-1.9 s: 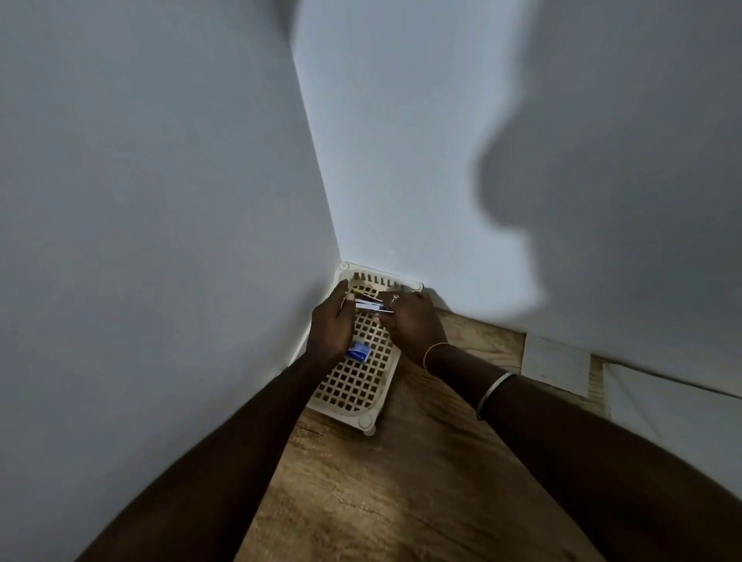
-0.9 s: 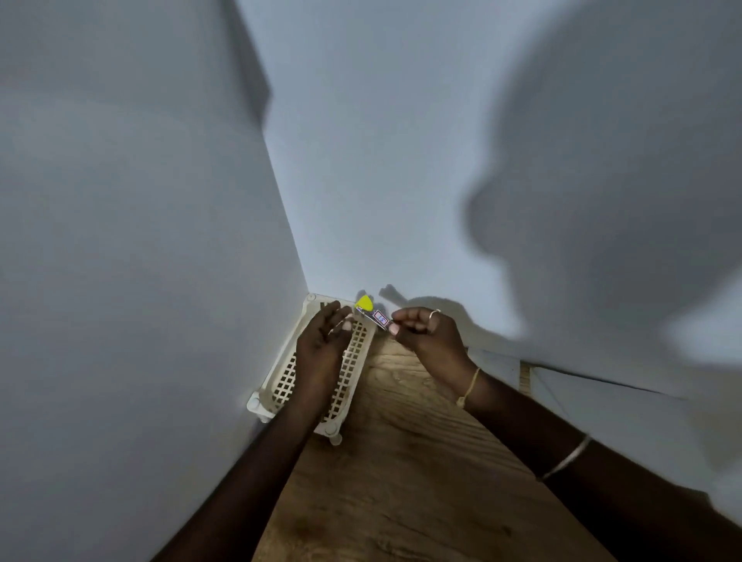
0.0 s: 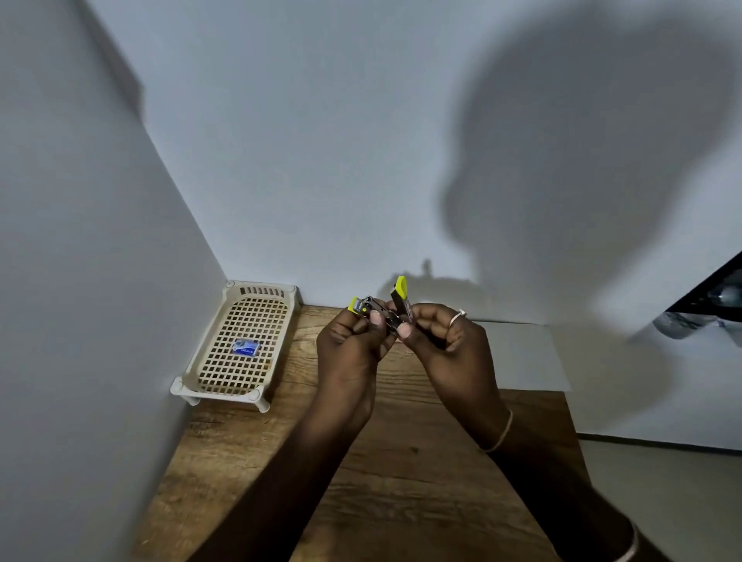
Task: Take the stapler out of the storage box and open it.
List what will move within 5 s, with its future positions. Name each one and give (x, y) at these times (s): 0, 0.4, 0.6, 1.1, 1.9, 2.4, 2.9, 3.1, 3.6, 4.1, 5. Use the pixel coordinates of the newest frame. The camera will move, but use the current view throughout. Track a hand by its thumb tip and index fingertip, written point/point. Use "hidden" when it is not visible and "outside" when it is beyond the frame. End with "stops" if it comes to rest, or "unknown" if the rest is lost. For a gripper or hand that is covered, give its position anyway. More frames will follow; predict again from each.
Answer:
metal stapler with yellow tips: (386, 311) (412, 309) (413, 312) (376, 307) (392, 330) (408, 335) (408, 327) (372, 296) (400, 299) (425, 300) (424, 426)
left hand: (384, 315)/(394, 305) (373, 294)/(375, 283) (375, 299)/(375, 288) (373, 300)/(384, 282) (364, 305)/(374, 292) (368, 332)/(377, 297) (373, 315)/(383, 296) (360, 296)/(365, 291) (353, 296)/(351, 283) (360, 300)/(357, 290) (381, 431)/(375, 411)
right hand: (403, 326)/(403, 314) (433, 324)/(428, 316) (444, 325)/(438, 310) (385, 288)/(358, 290) (361, 292)/(347, 293) (355, 302)/(367, 301) (362, 308)/(390, 297) (377, 303)/(407, 306) (398, 319)/(414, 279) (426, 308)/(443, 280) (435, 430)/(430, 405)

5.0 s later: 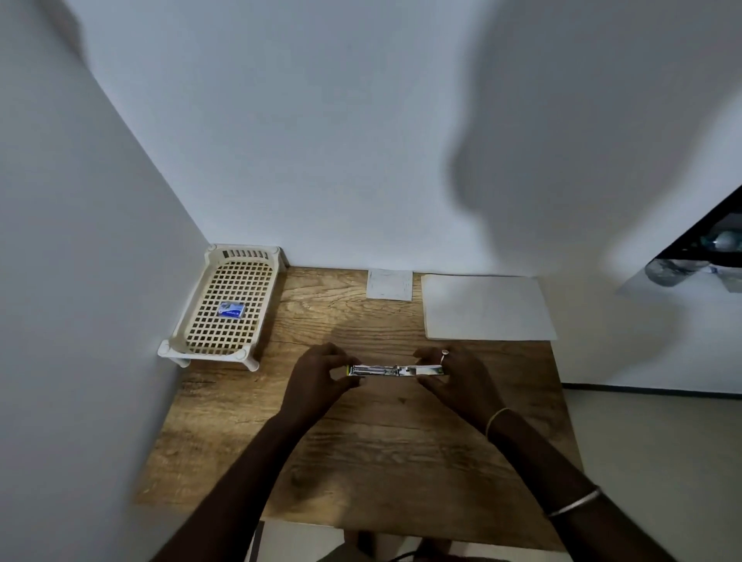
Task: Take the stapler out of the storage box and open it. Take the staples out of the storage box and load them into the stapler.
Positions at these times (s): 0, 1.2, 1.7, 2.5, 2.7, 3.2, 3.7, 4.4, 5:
metal stapler with yellow tips: (397, 371) (390, 395) stops
small blue staple box: (231, 309) (231, 309) (231, 309) (228, 308) (229, 309) (259, 310) (330, 312) (365, 333) (366, 334)
left hand: (365, 383)/(360, 364) (361, 406)/(361, 385) (282, 342)/(278, 322) (214, 317)/(214, 305) (213, 316)/(213, 303) (254, 328)/(248, 307) (318, 328)/(314, 300) (352, 347)/(348, 314) (353, 348)/(348, 316)
right hand: (419, 380)/(414, 357) (418, 402)/(415, 375) (340, 341)/(342, 323) (237, 314)/(243, 301) (240, 313)/(244, 303) (271, 315)/(273, 294) (346, 322)/(361, 292) (394, 345)/(393, 331) (395, 342)/(402, 346)

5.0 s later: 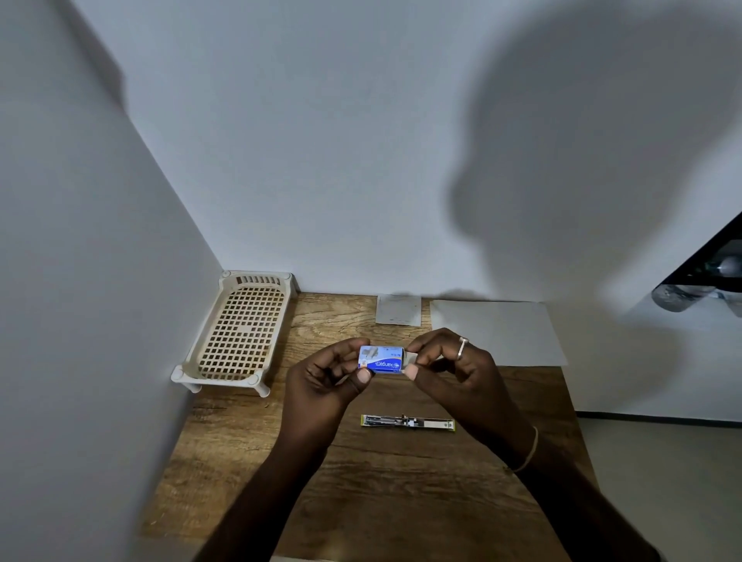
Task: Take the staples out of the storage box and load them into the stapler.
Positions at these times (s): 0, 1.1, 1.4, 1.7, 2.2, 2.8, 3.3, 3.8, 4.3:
right hand: (411, 367)/(417, 370) (416, 364)/(417, 343) (411, 366)/(407, 355) (410, 375)/(406, 363) (404, 383)/(403, 367) (402, 382)/(402, 366) (402, 376)/(398, 364) (404, 381)/(401, 371) (400, 386)/(402, 369)

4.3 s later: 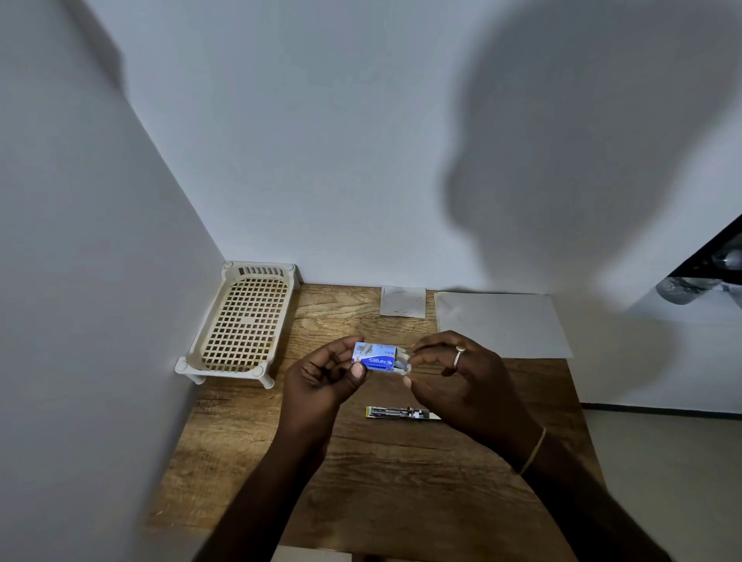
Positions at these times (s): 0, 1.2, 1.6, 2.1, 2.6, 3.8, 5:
metal stapler with yellow tips: (409, 414) (409, 414) (409, 414) (409, 414) (409, 414) (409, 414) (388, 413)
small blue staple box: (376, 357) (375, 362) (372, 376) (335, 436) (322, 466) hidden hidden
strip of staples: (405, 363) (418, 371) (393, 399) (350, 445) hidden (385, 413) (385, 411)
left hand: (363, 367)/(357, 339) (364, 374)/(357, 345) (364, 395)/(353, 368) (346, 457)/(324, 440) (323, 494)/(308, 484) (380, 416)/(383, 404) (382, 432)/(383, 390)
right hand: (409, 379)/(410, 362) (422, 382)/(423, 374) (397, 409)/(399, 399) (352, 448)/(353, 438) (334, 474)/(333, 464) (390, 417)/(390, 412) (392, 410)/(387, 400)

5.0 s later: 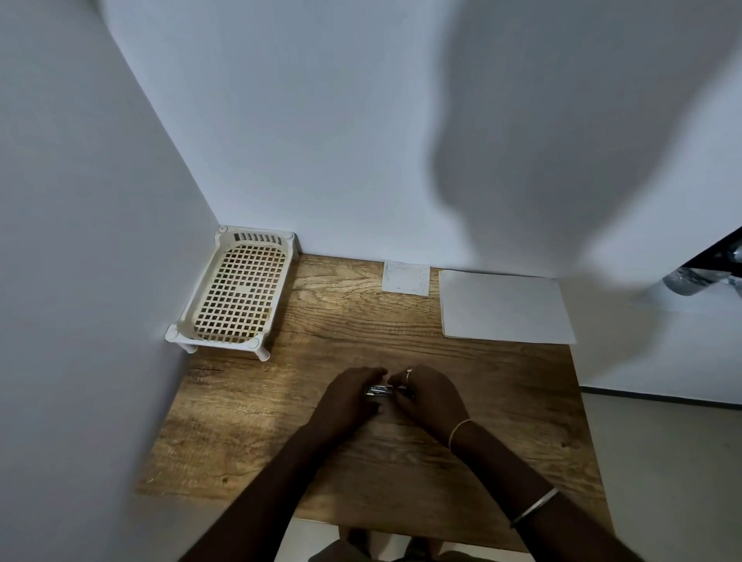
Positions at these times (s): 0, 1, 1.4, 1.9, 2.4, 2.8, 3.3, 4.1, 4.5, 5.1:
right hand: (394, 388)/(388, 379) (388, 386)/(388, 387) (392, 393)/(389, 388) (395, 395)/(391, 390) (399, 396)/(397, 389) (400, 395)/(398, 379) (404, 394)/(403, 392) (395, 396)/(391, 387) (396, 394)/(400, 394) (401, 397)/(400, 391)

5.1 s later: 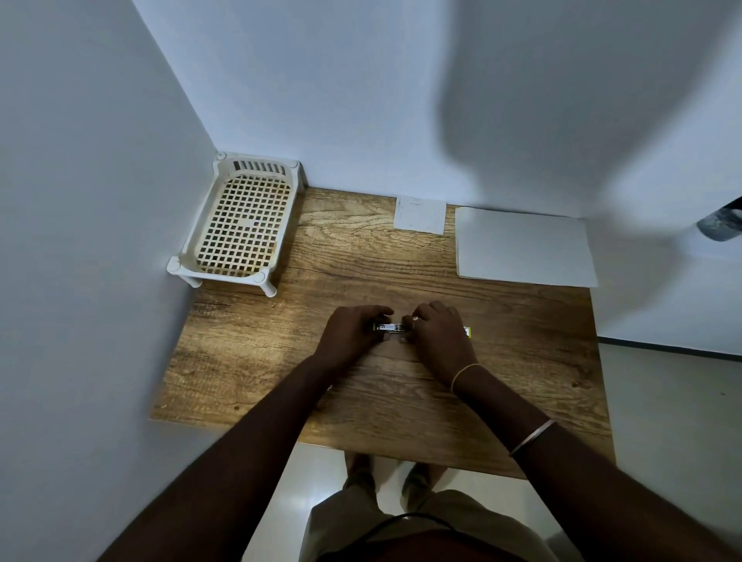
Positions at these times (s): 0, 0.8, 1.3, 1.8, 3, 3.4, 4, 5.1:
metal stapler with yellow tips: (399, 328) (393, 327) (391, 326) (396, 329) (398, 309) (406, 287) (390, 280) (408, 288)
left hand: (387, 338)/(391, 311) (389, 336)/(391, 309) (388, 336)/(392, 310) (394, 340)/(395, 309) (366, 297)/(369, 290) (372, 286)/(373, 279) (379, 284)/(379, 274) (395, 284)/(398, 285)
right hand: (412, 335)/(411, 329) (404, 332)/(397, 324) (410, 330)/(402, 324) (410, 331)/(408, 331) (427, 334)/(426, 318) (425, 285)/(434, 266) (408, 291)/(410, 284) (419, 294)/(421, 291)

